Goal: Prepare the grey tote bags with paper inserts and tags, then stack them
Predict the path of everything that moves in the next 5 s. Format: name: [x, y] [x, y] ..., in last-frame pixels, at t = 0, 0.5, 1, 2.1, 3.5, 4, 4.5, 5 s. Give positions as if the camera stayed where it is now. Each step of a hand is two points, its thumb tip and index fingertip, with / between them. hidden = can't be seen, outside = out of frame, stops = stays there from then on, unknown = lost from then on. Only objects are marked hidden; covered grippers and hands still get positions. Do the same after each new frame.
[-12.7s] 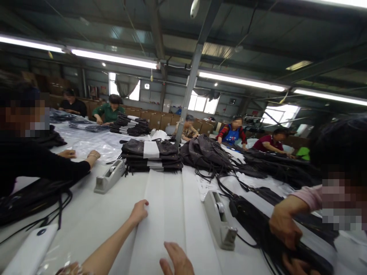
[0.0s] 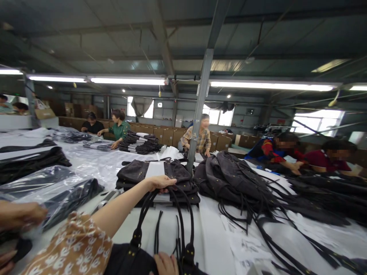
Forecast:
dark tote bag with gold zipper: [148, 267] [128, 273] hidden outside [124, 264] outside outside outside
small white tag: hidden hidden hidden [216, 237] [171, 221] [168, 219] [179, 200] [173, 197]
left hand: [180, 180]/[176, 191] [177, 192]/[177, 191] unknown

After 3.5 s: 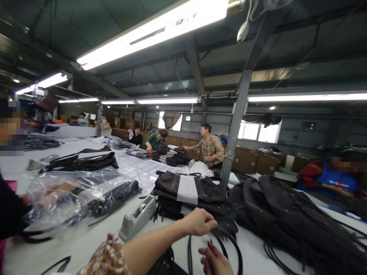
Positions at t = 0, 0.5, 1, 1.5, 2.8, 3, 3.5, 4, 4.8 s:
dark tote bag with gold zipper: [166, 267] outside outside outside outside outside outside outside outside
small white tag: [206, 243] [202, 239] [215, 222] [208, 217] [206, 227] [206, 225] [207, 218] [207, 207] [203, 212]
left hand: [213, 222]/[213, 228] [208, 222]/[205, 229] [213, 222]/[208, 223] [216, 220]/[213, 224] [223, 232]/[213, 229] [223, 232]/[215, 232] [209, 206]/[209, 210] [210, 196]/[210, 200] [175, 251]/[176, 234]
right hand: [202, 239]/[203, 237] [201, 241]/[203, 243] [217, 226]/[215, 231] [214, 221]/[209, 226] [212, 227]/[212, 227] [209, 231]/[210, 225] [211, 227]/[210, 230] [203, 228]/[196, 216] outside/[215, 255]

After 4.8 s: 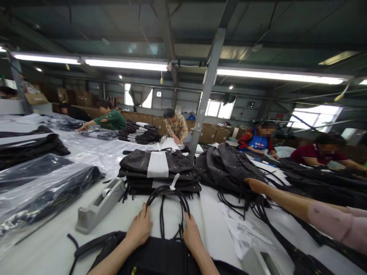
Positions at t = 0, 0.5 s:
dark tote bag with gold zipper: [161, 261] [160, 273]

